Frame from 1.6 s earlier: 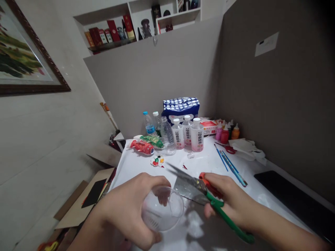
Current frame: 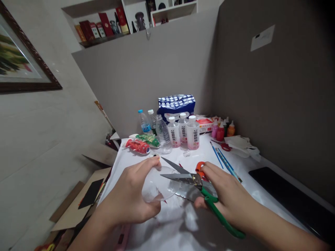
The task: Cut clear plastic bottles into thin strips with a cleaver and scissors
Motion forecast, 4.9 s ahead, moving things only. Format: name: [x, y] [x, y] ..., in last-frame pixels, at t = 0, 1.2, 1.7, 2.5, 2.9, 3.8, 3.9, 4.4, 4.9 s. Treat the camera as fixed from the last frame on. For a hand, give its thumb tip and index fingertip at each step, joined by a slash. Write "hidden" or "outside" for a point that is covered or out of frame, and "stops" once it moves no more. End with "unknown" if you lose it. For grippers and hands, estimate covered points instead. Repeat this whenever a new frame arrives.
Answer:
scissors with red and green handles: [199, 181] [203, 189] [211, 186] [208, 174] [210, 172] [197, 187] [198, 187] [200, 194] [200, 195]
clear plastic bottle body with no top: [158, 185] [159, 198] [169, 216] [178, 194] [170, 187] [155, 191] [156, 191] [158, 198] [159, 200]
left hand: [155, 194]/[163, 166] [148, 210]/[165, 171] [159, 247]/[178, 203] [178, 210]/[181, 177] [170, 202]/[175, 171] [148, 199]/[163, 168] [148, 199]/[163, 169] [151, 207]/[168, 176] [149, 211]/[169, 180]
right hand: [191, 199]/[197, 178] [197, 198]/[208, 190] [195, 207]/[201, 201] [195, 179]/[194, 180] [196, 183]/[197, 183] [193, 216]/[195, 181] [193, 215]/[193, 181] [192, 205]/[197, 189] [195, 201]/[200, 191]

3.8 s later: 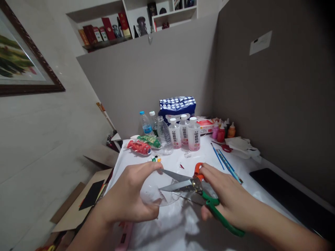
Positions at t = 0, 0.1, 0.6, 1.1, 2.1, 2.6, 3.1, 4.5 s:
scissors with red and green handles: [199, 186] [199, 186] [201, 192] [201, 193] [211, 162] [202, 169] stops
clear plastic bottle body with no top: [158, 190] [158, 190] [161, 197] [162, 198] [158, 196] [166, 195] [178, 190] [178, 187]
left hand: [151, 198]/[165, 167] [151, 198]/[166, 168] [154, 205]/[170, 175] [152, 210]/[171, 179] [159, 216]/[164, 174] [171, 211]/[169, 175] [184, 203]/[182, 176] [182, 196]/[181, 174]
right hand: [195, 214]/[196, 181] [195, 213]/[195, 181] [194, 204]/[199, 189] [197, 201]/[201, 190] [212, 170]/[217, 167] [203, 175]/[197, 170] [196, 197]/[194, 198] [194, 186]/[196, 186]

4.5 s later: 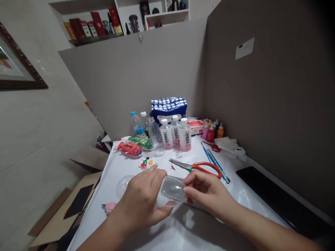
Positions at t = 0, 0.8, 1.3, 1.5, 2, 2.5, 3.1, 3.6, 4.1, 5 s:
clear plastic bottle body with no top: [166, 192] [165, 191] [165, 193] [165, 193] [164, 190] [140, 174] [137, 189] [137, 189] [135, 189] [135, 189]
small clear plastic bottle neck: [178, 155] [178, 155] [178, 155] [178, 155] [178, 155] [178, 155] [178, 155] [178, 152] [165, 191] [147, 166]
left hand: [171, 200]/[170, 178] [167, 193]/[162, 176] [165, 192]/[162, 179] [165, 192]/[163, 179] [165, 188]/[160, 175] [147, 174]/[143, 160] [154, 202]/[147, 177] [154, 186]/[144, 168] [167, 199]/[170, 189] [144, 168]/[151, 174]
right hand: [182, 190]/[184, 189] [186, 190]/[187, 192] [189, 198]/[190, 199] [189, 203]/[192, 203] [192, 202]/[193, 203] [183, 191]/[174, 182] [181, 183]/[179, 184] [172, 155]/[172, 150] [166, 202]/[158, 191] [204, 178]/[201, 172]

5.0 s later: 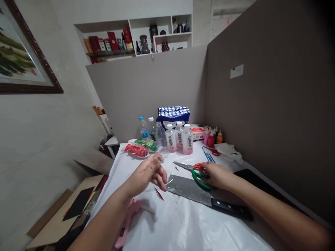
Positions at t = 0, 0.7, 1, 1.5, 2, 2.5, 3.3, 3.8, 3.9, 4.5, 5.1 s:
scissors with red and green handles: [196, 170] [191, 174] [185, 179] [180, 185] [197, 173] [188, 182] [190, 180] [191, 180] [190, 183] [188, 180] [191, 179]
small clear plastic bottle neck: [159, 159] [186, 186] [184, 194] [180, 197] [162, 164] [166, 169] [169, 175] [167, 171] [166, 172] [169, 173] [171, 176]
left hand: [158, 158]/[162, 165] [190, 190]/[191, 196] [195, 195]/[196, 199] [191, 197]/[192, 218] [166, 160]/[169, 169] [168, 170]/[170, 178] [171, 175]/[174, 181] [169, 168]/[172, 176] [169, 168]/[170, 168] [173, 174]/[171, 171] [174, 181]/[171, 191]
right hand: [205, 177]/[203, 172] [186, 187]/[190, 183] [189, 196]/[191, 189] [186, 200]/[184, 191] [195, 184]/[191, 185] [184, 198]/[188, 185] [186, 191]/[190, 181] [187, 191]/[196, 187] [184, 191]/[194, 189] [190, 199]/[191, 185] [187, 196]/[193, 182]

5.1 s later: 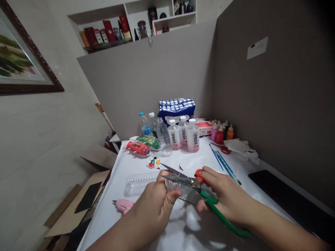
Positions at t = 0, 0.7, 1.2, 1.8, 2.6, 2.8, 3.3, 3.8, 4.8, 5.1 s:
scissors with red and green handles: [197, 185] [193, 189] [193, 187] [196, 187] [202, 190] [201, 190] [192, 190] [196, 188] [195, 186] [193, 187]
small clear plastic bottle neck: [173, 183] [166, 178] [170, 182] [172, 185] [172, 191] [171, 192] [165, 179] [170, 186] [166, 172] [165, 176]
left hand: [176, 191]/[174, 202] [172, 180]/[170, 173] [176, 185]/[175, 182] [178, 191]/[179, 187] [177, 203]/[168, 210] [173, 204]/[171, 209] [171, 181]/[171, 178] [179, 192]/[180, 190] [164, 174]/[169, 176] [167, 175]/[172, 177]
right hand: [193, 207]/[200, 189] [184, 207]/[200, 198] [192, 213]/[195, 193] [192, 218]/[194, 186] [199, 207]/[208, 192] [199, 204]/[208, 193] [185, 209]/[195, 200] [189, 209]/[194, 185] [189, 200]/[202, 195] [191, 208]/[199, 194]

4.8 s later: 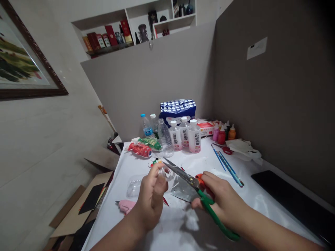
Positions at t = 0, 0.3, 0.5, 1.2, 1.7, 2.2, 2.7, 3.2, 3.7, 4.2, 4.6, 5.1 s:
scissors with red and green handles: [197, 186] [194, 187] [196, 186] [199, 188] [196, 188] [201, 187] [197, 185] [195, 186] [199, 186] [203, 186] [205, 178] [197, 184]
small clear plastic bottle neck: [167, 172] [166, 176] [171, 180] [169, 182] [172, 182] [176, 187] [168, 177] [169, 177] [175, 185] [171, 184] [171, 178] [172, 181]
left hand: [165, 174]/[171, 177] [169, 175]/[173, 178] [175, 184]/[176, 199] [170, 178]/[172, 190] [176, 185]/[176, 193] [179, 192]/[173, 218] [169, 176]/[171, 189] [173, 179]/[174, 190] [179, 189]/[175, 210] [171, 185]/[171, 205] [169, 173]/[176, 190] [172, 179]/[173, 204]
right hand: [190, 200]/[204, 195] [192, 208]/[200, 194] [192, 215]/[198, 187] [194, 206]/[206, 195] [192, 213]/[197, 191] [197, 206]/[202, 186] [191, 202]/[204, 194] [194, 206]/[200, 191] [196, 203]/[199, 182] [198, 203]/[211, 194] [197, 196]/[206, 190] [194, 208]/[202, 186]

